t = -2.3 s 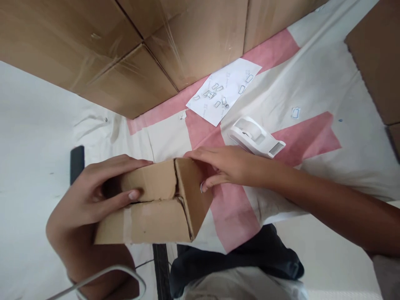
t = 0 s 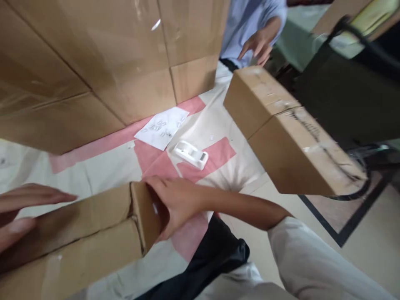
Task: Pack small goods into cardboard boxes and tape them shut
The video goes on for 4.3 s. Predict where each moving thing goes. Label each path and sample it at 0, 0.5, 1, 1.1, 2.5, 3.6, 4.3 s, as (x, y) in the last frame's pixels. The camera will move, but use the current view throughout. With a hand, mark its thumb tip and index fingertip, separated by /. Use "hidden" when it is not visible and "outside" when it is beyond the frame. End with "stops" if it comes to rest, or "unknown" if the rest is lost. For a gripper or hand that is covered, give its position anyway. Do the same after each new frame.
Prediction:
taped cardboard box with small label: (81, 242) (246, 217) (346, 228) (342, 216) (278, 118) (258, 93) (258, 93)
right hand: (159, 242)/(135, 188) (268, 297)/(285, 246) outside outside (278, 160)/(307, 147) (176, 139)/(188, 139) outside

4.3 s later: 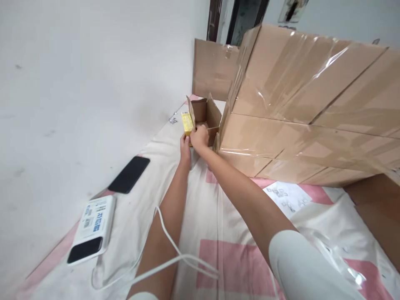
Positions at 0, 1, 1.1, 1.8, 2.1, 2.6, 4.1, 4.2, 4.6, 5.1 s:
cardboard box with torn flaps: (205, 119) (284, 288) (286, 296) (279, 276) outside (269, 287) (275, 283) (287, 281) (269, 278) (259, 265)
yellow snack carton: (187, 123) outside outside hidden outside (276, 279) outside (322, 299) stops
left hand: (188, 132)/(190, 129) outside outside unknown
right hand: (192, 127)/(191, 128) outside outside outside outside outside outside/(350, 287) outside outside outside/(349, 269)

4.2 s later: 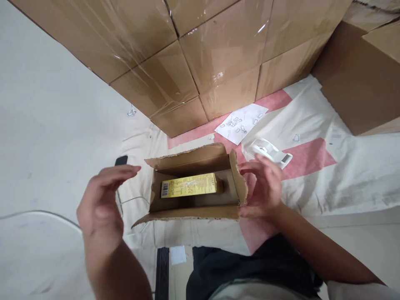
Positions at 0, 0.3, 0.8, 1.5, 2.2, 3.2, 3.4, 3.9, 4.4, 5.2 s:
cardboard box with torn flaps: (194, 185) (193, 188) (195, 184) (196, 179) (183, 193) stops
strip of clear tape: hidden hidden hidden hidden hidden (299, 173) (298, 174) (294, 175) (295, 170) (292, 168)
right hand: (231, 215)/(252, 172) (232, 218)/(224, 193) (224, 189)/(223, 157) (221, 187)/(210, 169) (281, 147)/(282, 155) (305, 173)/(347, 192) (303, 175)/(345, 192) (290, 172)/(327, 184) (296, 169)/(336, 184) (290, 166)/(329, 179)

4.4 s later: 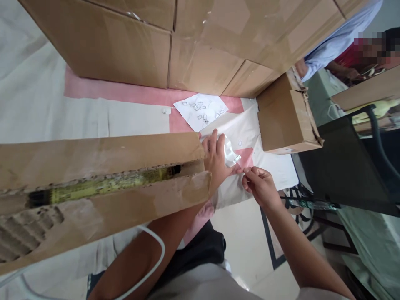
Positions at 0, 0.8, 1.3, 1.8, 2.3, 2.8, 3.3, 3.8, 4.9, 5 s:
left hand: (235, 158)/(223, 135) (239, 161)/(223, 137) (237, 162)/(229, 142) (239, 162)/(225, 139) (237, 161)/(225, 139) (234, 161)/(225, 139) (233, 160)/(225, 140) (235, 158)/(227, 140) (236, 162)/(222, 137) (234, 163)/(222, 137)
right hand: (244, 169)/(259, 183) (242, 166)/(258, 180) (244, 167)/(262, 180) (239, 164)/(257, 178) (237, 166)/(252, 179) (236, 166)/(249, 180) (235, 164)/(247, 179) (236, 166)/(246, 181) (244, 171)/(249, 187) (246, 171)/(250, 187)

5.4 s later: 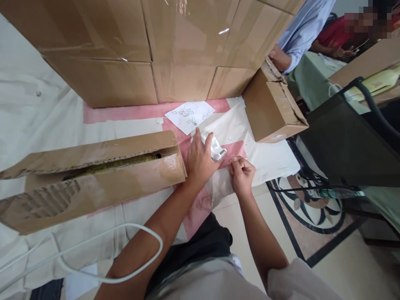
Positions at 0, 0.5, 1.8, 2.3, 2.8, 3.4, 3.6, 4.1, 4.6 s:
strip of clear tape: (229, 163) (231, 159) (235, 156) (206, 119) (204, 125) stops
left hand: (223, 155)/(212, 134) (210, 147)/(216, 139) (216, 142)/(217, 144) (215, 140)/(216, 141) (214, 137)/(215, 137) (222, 151)/(227, 151) (223, 153)/(230, 153) (225, 160)/(231, 163) (226, 162)/(232, 165)
right hand: (234, 159)/(241, 174) (237, 157)/(242, 173) (240, 153)/(244, 169) (213, 125)/(212, 116) (209, 131)/(207, 120) (210, 129)/(211, 119) stops

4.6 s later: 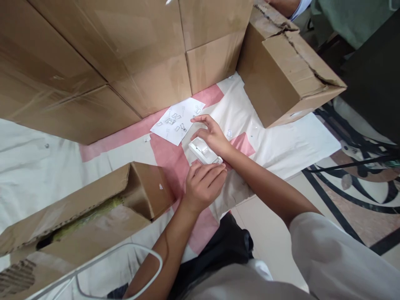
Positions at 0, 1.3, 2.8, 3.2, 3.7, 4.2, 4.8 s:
strip of clear tape: (189, 134) (190, 133) (191, 135) (191, 135) (193, 156) hidden hidden
left hand: (221, 172)/(229, 175) (220, 167)/(218, 164) (213, 174)/(212, 171) (212, 174)/(215, 166) (224, 217)/(226, 199) unknown
right hand: (198, 134)/(197, 122) (199, 135)/(197, 122) (202, 134)/(202, 121) (202, 134)/(202, 121) (216, 157)/(217, 140) unknown

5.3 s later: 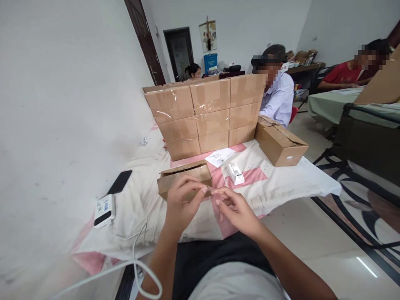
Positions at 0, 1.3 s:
strip of clear tape: (210, 192) (180, 176)
left hand: (203, 187)/(205, 190) (173, 173)/(173, 175)
right hand: (215, 200)/(210, 194) (187, 180)/(186, 169)

